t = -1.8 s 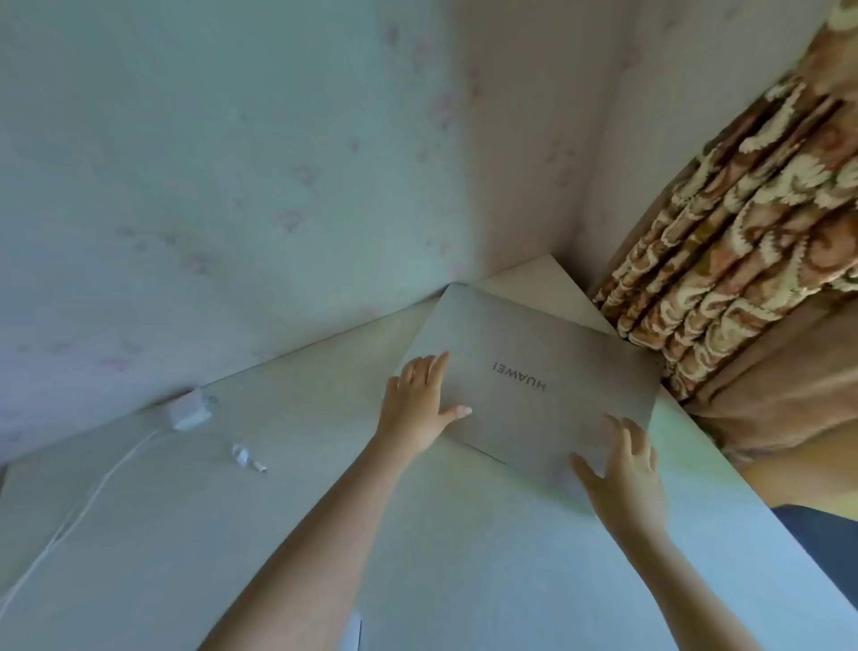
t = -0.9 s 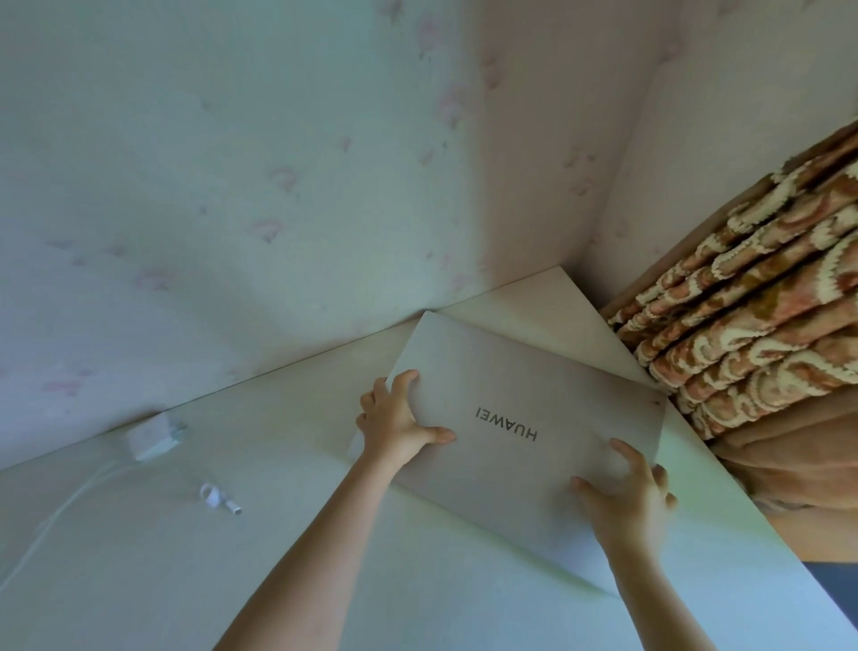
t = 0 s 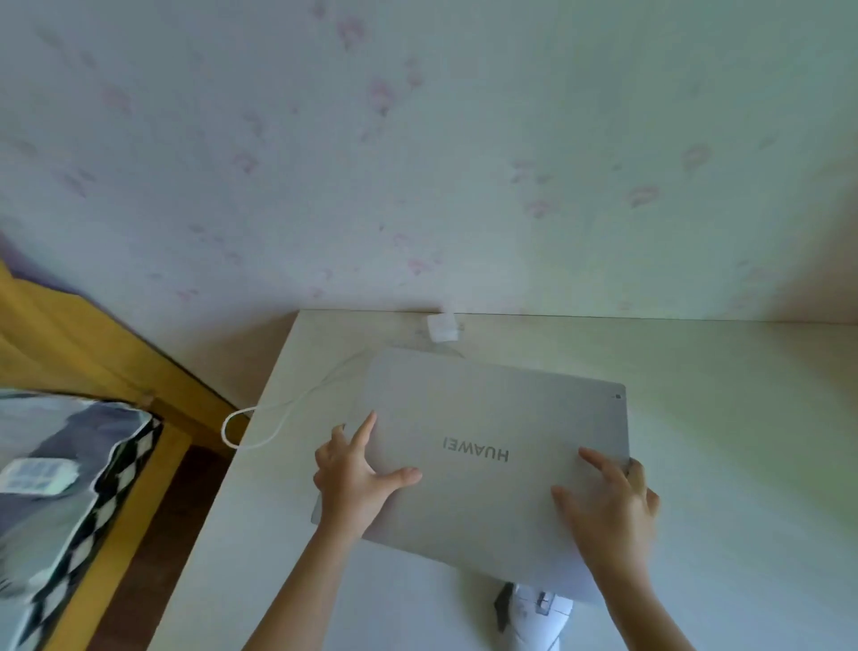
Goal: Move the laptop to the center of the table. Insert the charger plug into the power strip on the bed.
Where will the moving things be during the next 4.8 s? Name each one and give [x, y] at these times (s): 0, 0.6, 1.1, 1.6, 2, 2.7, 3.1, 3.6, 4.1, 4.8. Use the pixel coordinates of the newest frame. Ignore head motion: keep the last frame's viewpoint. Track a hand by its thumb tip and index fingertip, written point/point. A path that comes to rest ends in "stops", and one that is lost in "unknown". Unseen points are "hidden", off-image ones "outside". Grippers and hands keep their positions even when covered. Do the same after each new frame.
silver Huawei laptop: [479, 456] [387, 536] [388, 544] [383, 544] [397, 525] stops
white charger plug: [442, 326] [442, 326] [442, 326] [442, 326] [442, 326] [448, 325] [455, 338] [338, 337] [64, 447] outside
white charging cable: [288, 405] [288, 405] [288, 405] [288, 405] [288, 405] [288, 405] [338, 426] [277, 442] [264, 422] [130, 526]
left hand: [418, 472]/[370, 414] [266, 585]/[227, 526] [247, 606]/[231, 519] [256, 602]/[239, 515] [324, 523]/[305, 469] [439, 329]/[442, 303] [442, 363]/[449, 326] [330, 357]/[329, 311] [67, 471]/[1, 414] outside
right hand: [559, 490]/[581, 452] [403, 589]/[427, 547] [387, 610]/[431, 553] [369, 618]/[437, 551] [416, 525]/[469, 474] [470, 390]/[489, 368] [487, 407]/[473, 382] [383, 396]/[372, 384] [165, 491]/[112, 479] outside

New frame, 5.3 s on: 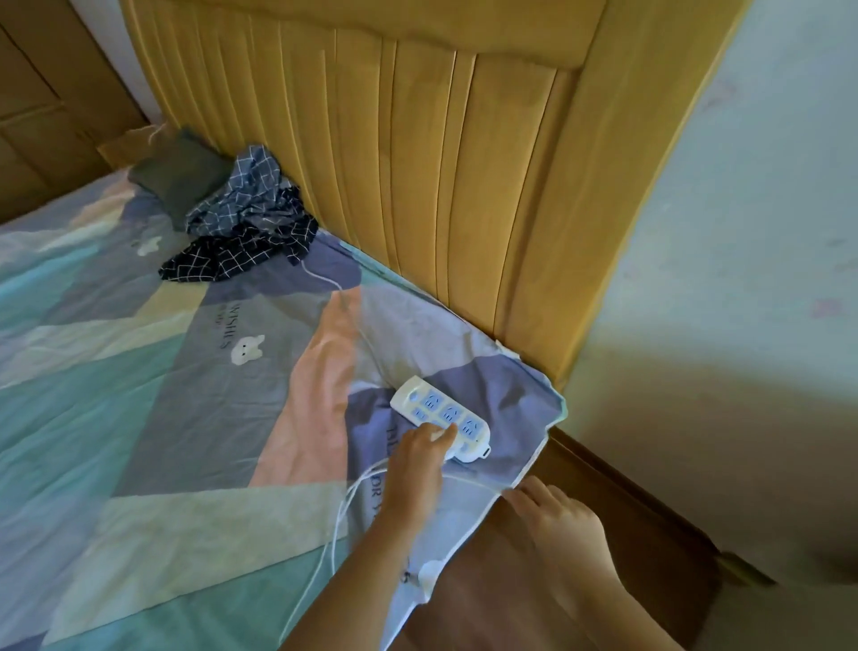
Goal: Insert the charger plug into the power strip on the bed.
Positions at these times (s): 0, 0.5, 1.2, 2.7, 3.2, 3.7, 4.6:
white charger plug: [448, 446] [441, 443] [458, 442] [456, 445] [452, 447] [462, 439] [468, 438]
white charging cable: [472, 483] [463, 468] [349, 499] [355, 512] [355, 517] [349, 510] [344, 502]
left hand: [428, 485]/[450, 443] [433, 450]/[448, 424] [456, 459]/[465, 432] [453, 455]/[449, 410] [457, 451]/[445, 412] [458, 458]/[459, 425] [465, 449]/[466, 439]
right hand: [536, 554]/[510, 513] [516, 501]/[494, 472] [492, 473]/[479, 435] [481, 472]/[477, 432] [479, 467]/[477, 432] [481, 473]/[476, 432] [490, 481]/[474, 439]

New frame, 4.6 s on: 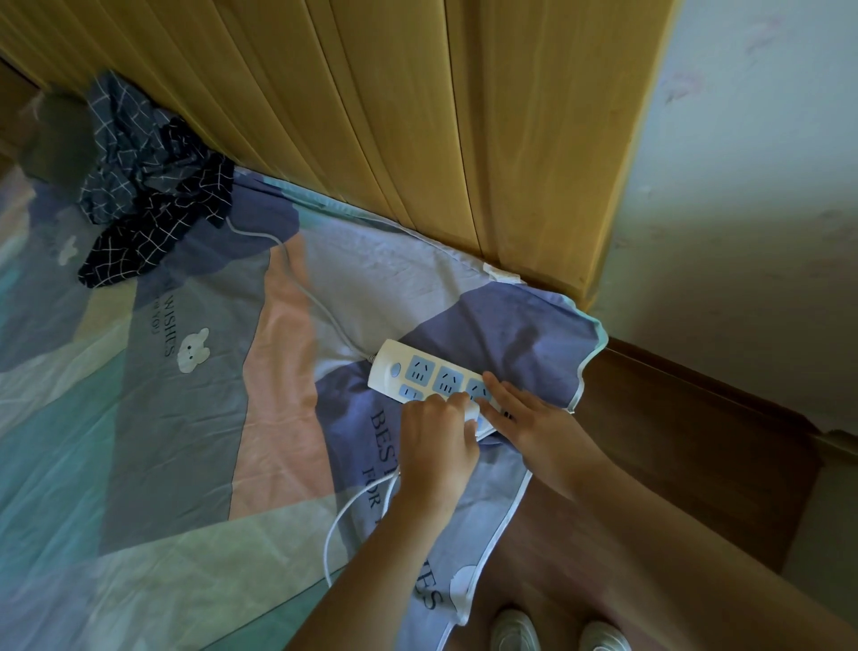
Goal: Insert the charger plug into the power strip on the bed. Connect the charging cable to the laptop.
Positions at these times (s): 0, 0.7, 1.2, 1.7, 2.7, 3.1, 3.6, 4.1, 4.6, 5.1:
white charging cable: [342, 513] [359, 483] [407, 479] [855, 626] outside outside outside outside outside outside
left hand: [469, 426]/[469, 413] [525, 415]/[513, 360] [560, 521]/[646, 451] unknown
right hand: [516, 449]/[483, 403] [549, 424]/[521, 389] [716, 544]/[666, 484] unknown

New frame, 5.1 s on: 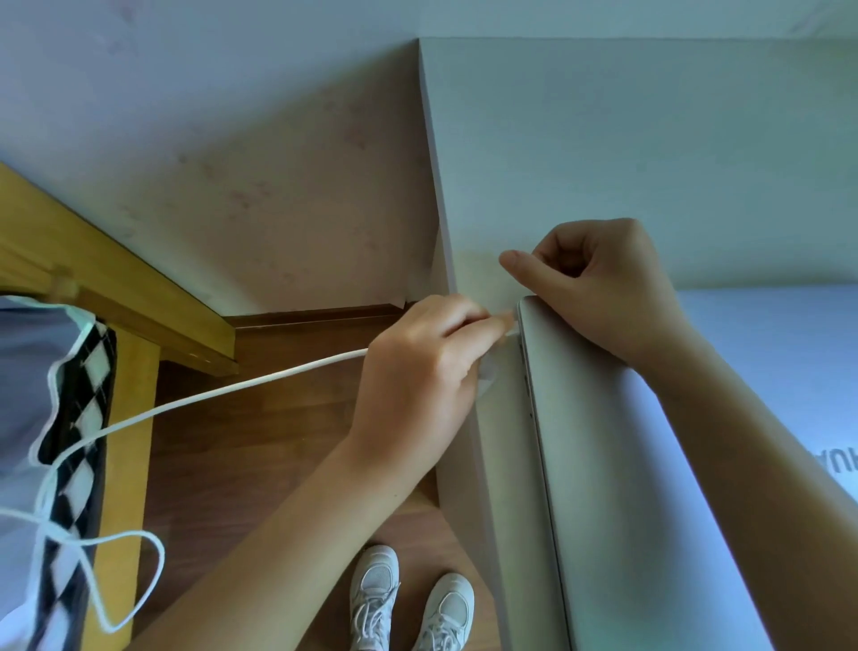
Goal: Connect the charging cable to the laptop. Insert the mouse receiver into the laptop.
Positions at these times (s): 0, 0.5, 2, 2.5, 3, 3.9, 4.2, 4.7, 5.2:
silver Huawei laptop: [711, 477] [711, 477] [711, 477] [711, 477] [711, 477] [711, 477] [711, 477] [711, 477] [766, 453]
white charging cable: [214, 393] [237, 361] stops
left hand: [467, 321]/[494, 312] [658, 436]/[611, 328] outside outside outside outside outside outside outside
right hand: [507, 248]/[542, 285] [675, 403]/[677, 333] outside outside outside outside outside outside outside

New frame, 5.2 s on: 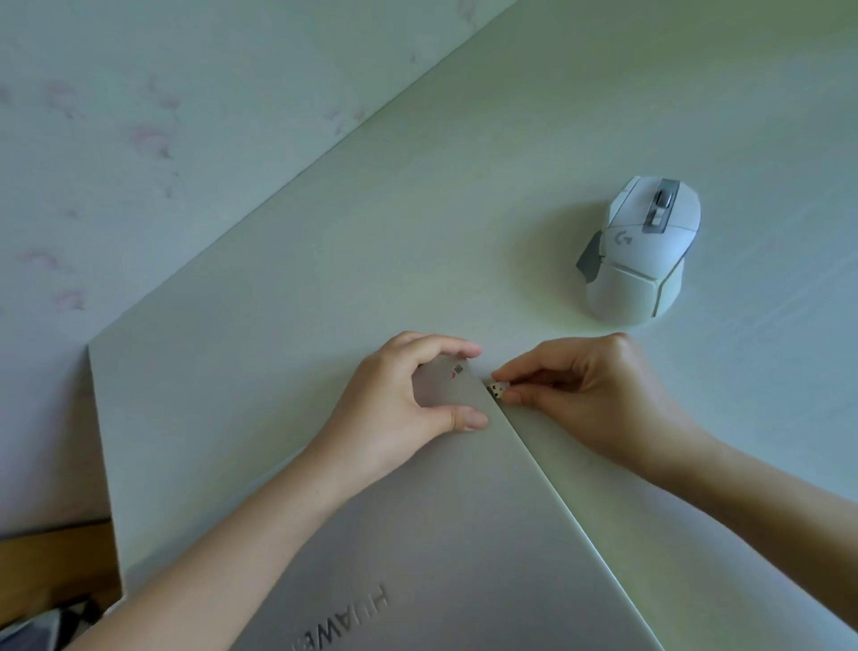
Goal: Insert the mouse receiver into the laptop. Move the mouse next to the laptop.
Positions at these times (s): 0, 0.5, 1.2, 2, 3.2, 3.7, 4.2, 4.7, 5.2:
silver Huawei laptop: [369, 591] [350, 616] stops
white wireless mouse: [642, 248] [642, 248] [642, 248] [564, 444] [727, 441] [662, 407] [596, 421] [615, 517] hidden
left hand: [488, 422]/[486, 352] [496, 416]/[484, 349] [498, 439]/[468, 373] [492, 535]/[467, 467] [779, 534]/[716, 352] [560, 519]/[477, 380] [536, 548]/[504, 483] [513, 578]/[451, 455] unknown
right hand: [506, 395]/[496, 378] [511, 400]/[482, 372] [582, 311]/[600, 252] [590, 475]/[560, 453] [784, 326]/[594, 290] [629, 413]/[648, 335] [589, 475]/[586, 413] [603, 511]/[602, 407] unknown

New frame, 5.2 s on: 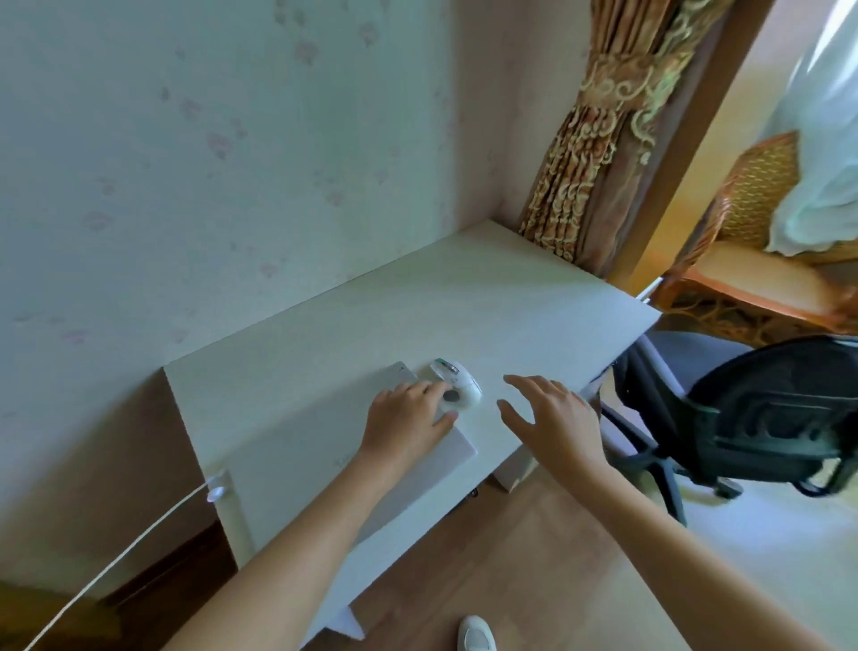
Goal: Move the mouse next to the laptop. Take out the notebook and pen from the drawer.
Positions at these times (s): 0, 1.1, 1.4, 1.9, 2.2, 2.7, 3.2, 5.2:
left hand: [453, 405]/[449, 379] outside outside outside outside outside outside unknown
right hand: [501, 404]/[507, 380] outside outside outside outside outside outside unknown

